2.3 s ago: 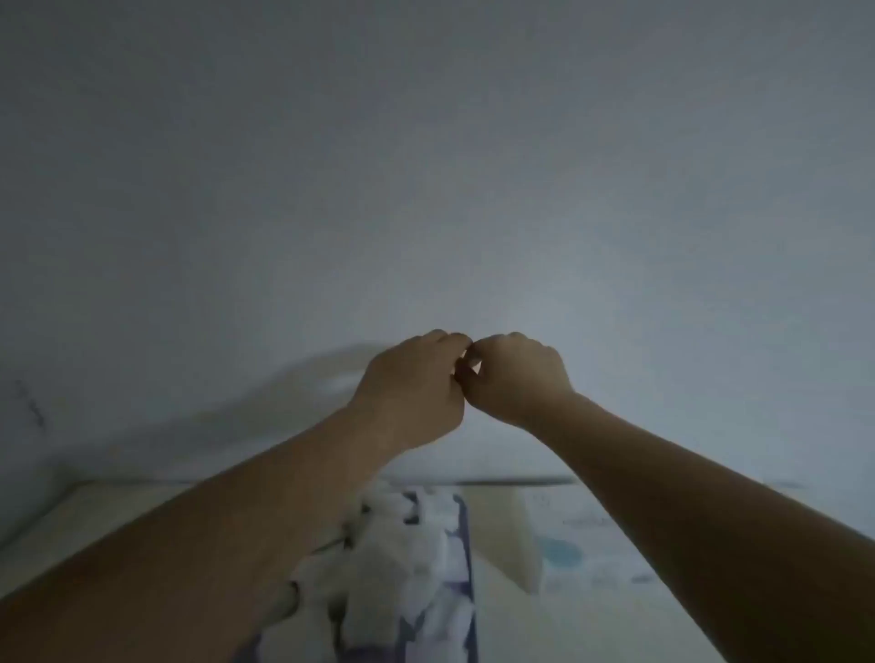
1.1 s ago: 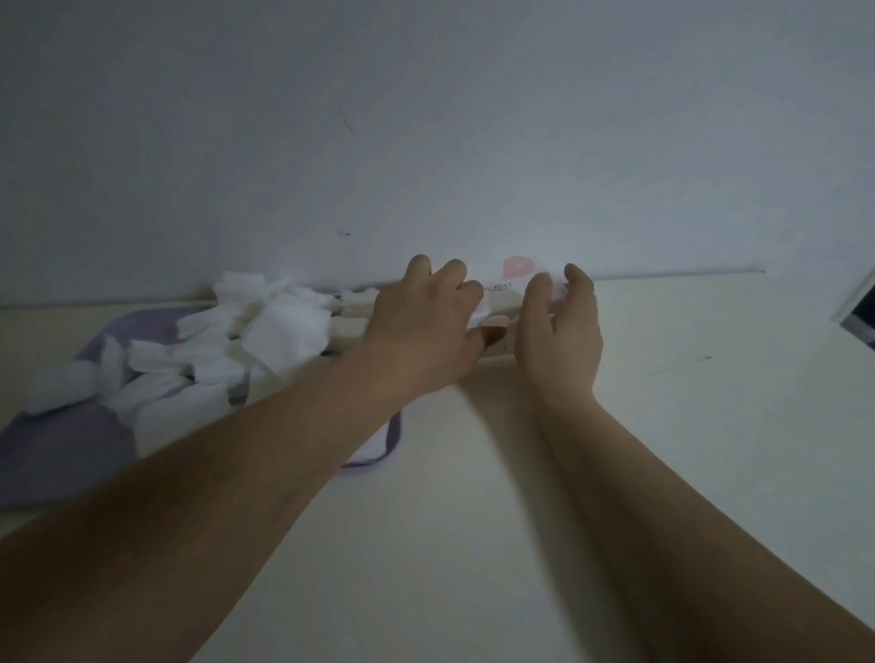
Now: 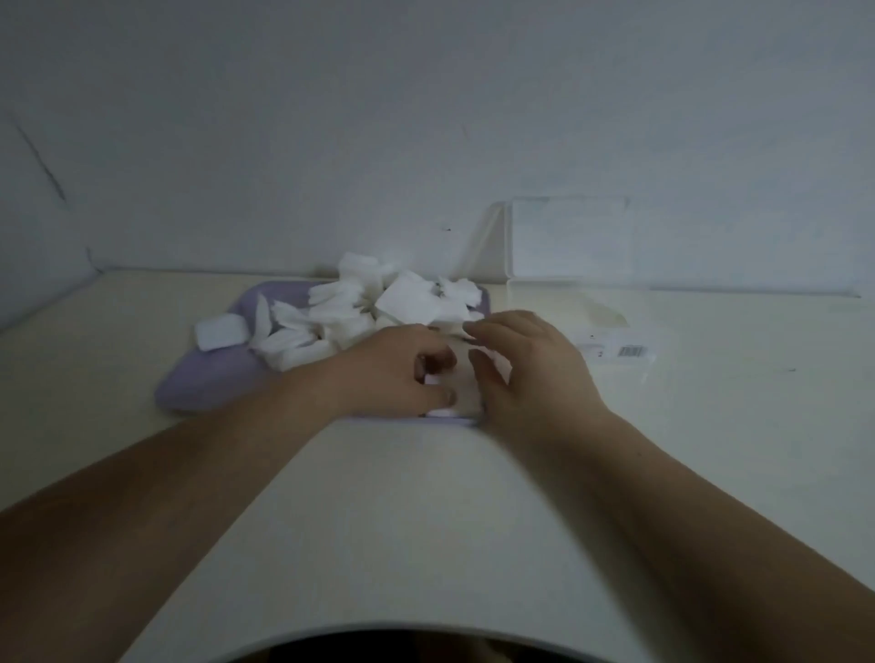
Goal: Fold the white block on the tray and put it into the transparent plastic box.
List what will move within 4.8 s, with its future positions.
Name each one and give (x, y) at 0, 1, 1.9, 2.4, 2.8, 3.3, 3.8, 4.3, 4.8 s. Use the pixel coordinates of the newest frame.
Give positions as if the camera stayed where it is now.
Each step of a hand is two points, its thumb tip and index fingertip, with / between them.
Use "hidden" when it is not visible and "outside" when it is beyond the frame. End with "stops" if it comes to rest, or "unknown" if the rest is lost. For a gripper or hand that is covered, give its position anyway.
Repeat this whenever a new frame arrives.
thin stack of white cotton pads: (454, 383) (426, 331) (458, 367) (456, 357) (460, 360) (457, 362) (449, 349) (458, 340) (464, 343)
left hand: (454, 397)/(451, 370) (425, 337)/(428, 309) (450, 374)/(454, 347) (451, 357)/(440, 339) (443, 345)/(437, 334) (435, 331)/(436, 339) (420, 313)/(423, 321) (430, 312)/(438, 319) (444, 344)/(453, 342)
right hand: (486, 355)/(474, 334) (457, 369)/(459, 347) (475, 345)/(485, 310) (490, 351)/(459, 325) (476, 360)/(469, 324) (476, 361)/(461, 311) (469, 355)/(467, 316) (461, 348)/(452, 324) (466, 351)/(465, 331)

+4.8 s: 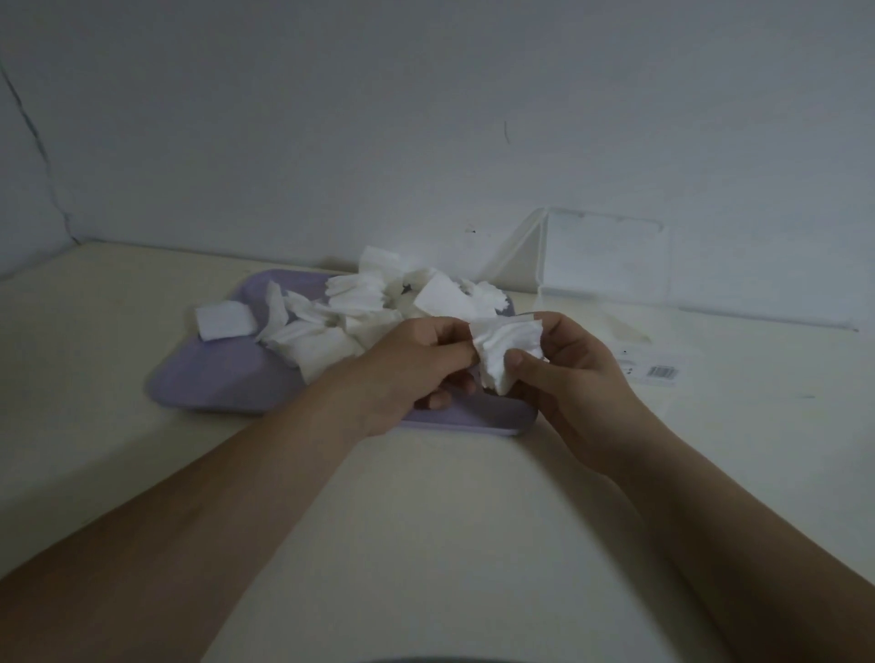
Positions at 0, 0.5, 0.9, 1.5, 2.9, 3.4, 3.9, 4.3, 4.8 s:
thin stack of white cotton pads: (506, 350) (530, 336) (510, 345) (506, 347) (510, 348) (506, 350) (505, 352) (499, 349) (502, 358)
left hand: (481, 349)/(488, 348) (475, 325)/(481, 339) (471, 335)/(474, 342) (488, 348)/(496, 355) (496, 347)/(513, 327) (511, 375)/(507, 353) (500, 359)/(501, 338) (494, 351)/(482, 342) (484, 334)/(486, 341)
right hand: (512, 358)/(510, 337) (531, 339)/(524, 319) (521, 340)/(503, 325) (521, 345)/(496, 332) (516, 345)/(515, 340) (510, 346)/(510, 345) (514, 343)/(496, 336) (517, 347)/(493, 340) (509, 356)/(501, 341)

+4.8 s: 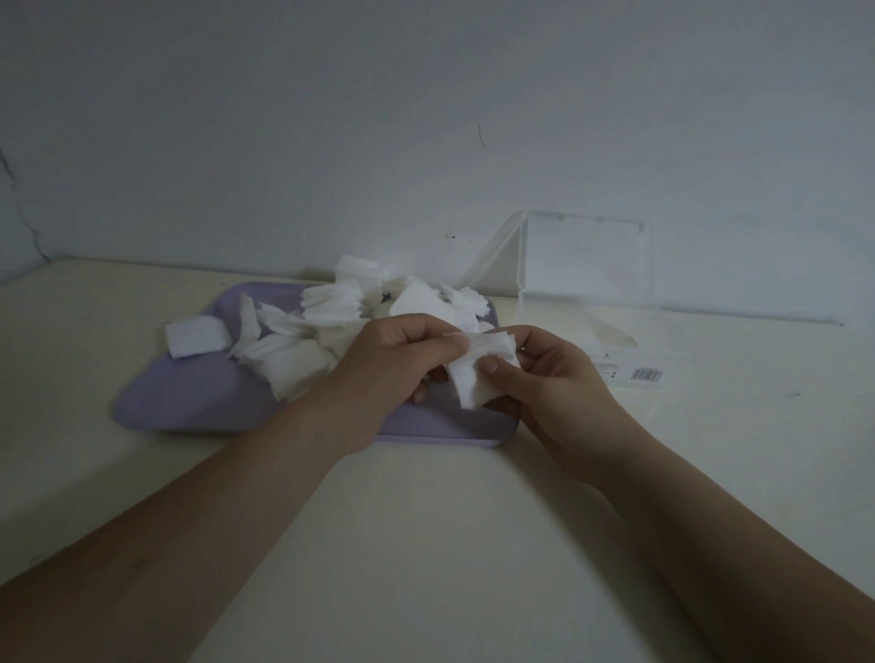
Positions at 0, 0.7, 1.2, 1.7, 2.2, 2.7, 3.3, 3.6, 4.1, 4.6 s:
thin stack of white cotton pads: (480, 366) (493, 354) (479, 353) (493, 356) (491, 354) (494, 356) (490, 354) (498, 344) (476, 337) (473, 338)
left hand: (460, 343)/(463, 350) (468, 337)/(474, 345) (459, 341)/(460, 341) (423, 328)/(410, 335) (444, 388)/(415, 371) (419, 396)/(441, 363) (395, 316)/(403, 310) (427, 343)/(441, 329) (460, 343)/(465, 326) (462, 355)/(456, 334)
right hand: (486, 365)/(478, 349) (497, 351)/(492, 346) (496, 353)/(478, 347) (492, 363)/(488, 351) (502, 351)/(504, 348) (502, 355)/(505, 348) (498, 354)/(503, 350) (505, 345)/(508, 343) (488, 352)/(483, 342) (502, 335)/(472, 336)

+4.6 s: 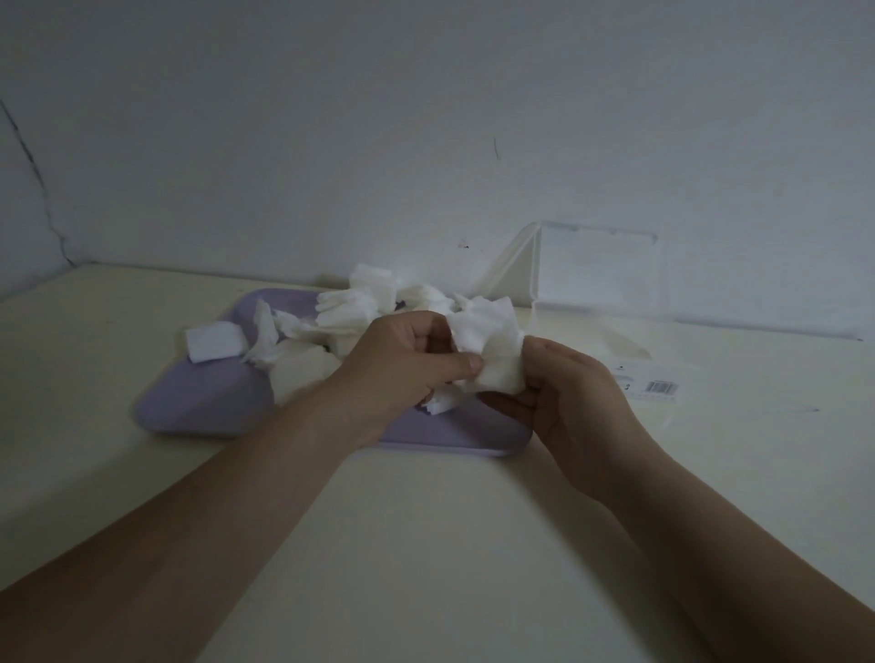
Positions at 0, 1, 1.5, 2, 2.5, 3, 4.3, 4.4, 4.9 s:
thin stack of white cotton pads: (489, 349) (490, 358) (482, 382) (470, 381) (485, 392) (529, 329) (568, 327) (566, 326) (560, 322)
thick stack of white cotton pads: hidden hidden hidden hidden hidden hidden (500, 341) (500, 341) (463, 332)
left hand: (479, 365)/(473, 344) (482, 364)/(465, 350) (481, 404)/(460, 386) (474, 403)/(469, 383) (473, 374)/(475, 381) (514, 331)/(514, 328) (478, 340)/(493, 331) (443, 358)/(457, 350) (451, 380)/(440, 362)
right hand: (519, 345)/(488, 347) (503, 360)/(488, 343) (499, 390)/(477, 340) (497, 394)/(464, 359) (505, 385)/(499, 336) (540, 328)/(532, 331) (585, 310)/(575, 303) (550, 303)/(537, 297) (489, 351)/(479, 318)

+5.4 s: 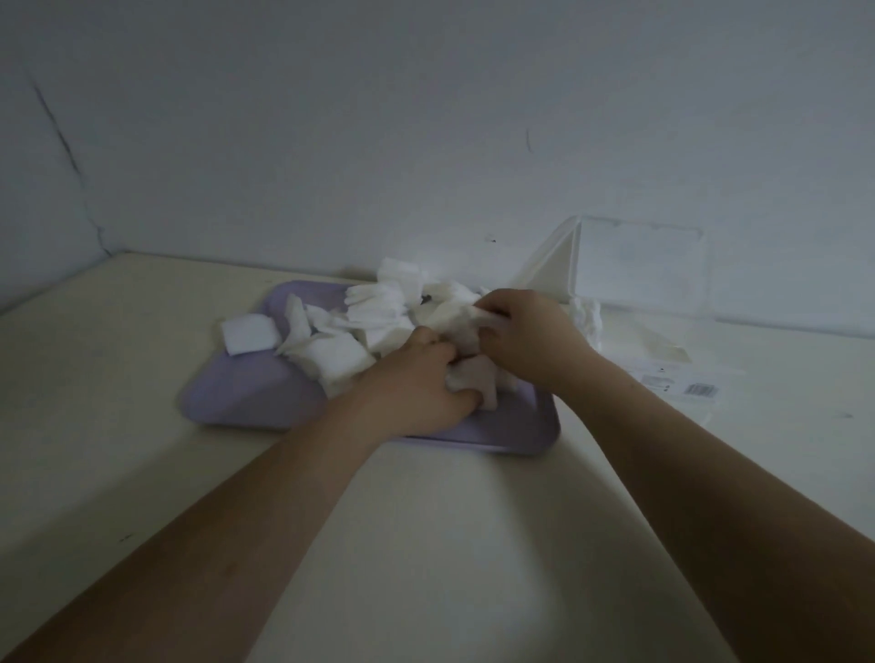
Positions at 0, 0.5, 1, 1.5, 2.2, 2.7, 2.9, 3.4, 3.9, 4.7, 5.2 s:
thick stack of white cotton pads: (479, 327) (539, 356) (512, 366) (517, 376) (516, 380) (495, 382) (497, 384) (542, 356) (539, 361) (515, 380) (511, 381)
left hand: (480, 396)/(465, 364) (486, 359)/(480, 335) (505, 373)/(504, 358) (506, 388)/(503, 383) (506, 391)/(495, 357) (493, 393)/(500, 392) (497, 399)/(490, 395) (480, 405)/(498, 394) (478, 408)/(495, 369) (503, 391)/(507, 378) (500, 392)/(481, 361)
right hand: (488, 333)/(475, 324) (535, 361)/(530, 353) (534, 367)/(535, 351) (544, 363)/(534, 349) (526, 392)/(520, 365) (531, 412)/(502, 350) (525, 404)/(505, 357) (554, 370)/(553, 357) (553, 369)/(552, 359) (532, 389)/(528, 363) (502, 399)/(516, 365)

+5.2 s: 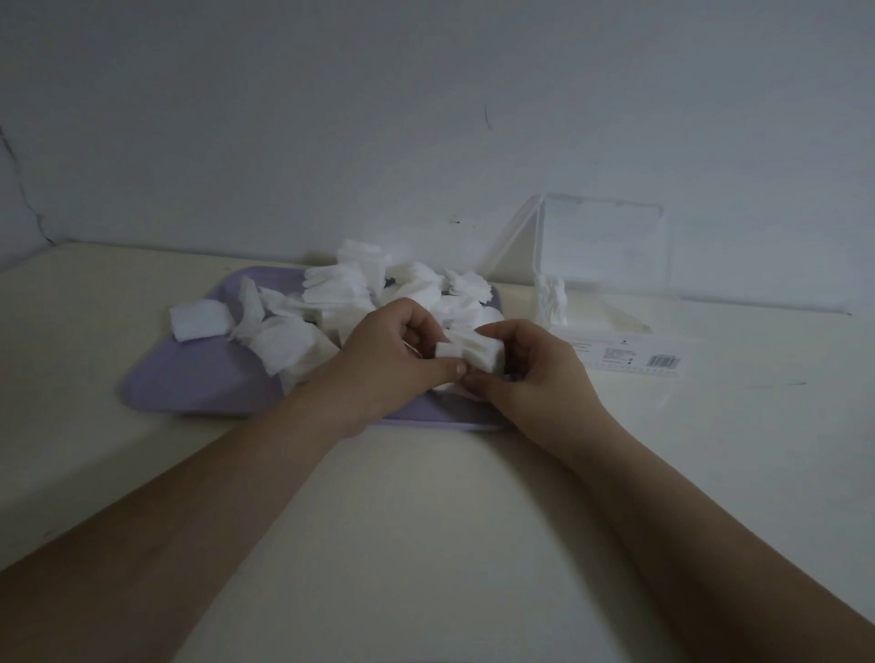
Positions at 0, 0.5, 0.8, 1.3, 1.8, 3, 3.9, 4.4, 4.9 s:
thick stack of white cotton pads: (472, 357) (456, 355) (470, 353) (476, 349) (479, 340) (464, 359) (461, 359) (474, 353) (468, 350)
left hand: (461, 369)/(441, 338) (453, 381)/(447, 362) (461, 366)/(463, 347) (438, 349)/(443, 337) (428, 331)/(405, 311) (451, 364)/(444, 346) (415, 383)/(399, 351) (384, 364)/(385, 345) (446, 345)/(435, 338)
right hand: (462, 375)/(476, 340) (486, 385)/(459, 321) (483, 366)/(470, 331) (477, 369)/(481, 317) (491, 360)/(487, 317) (472, 383)/(471, 331) (470, 385)/(453, 323) (472, 377)/(484, 314) (472, 369)/(488, 315)

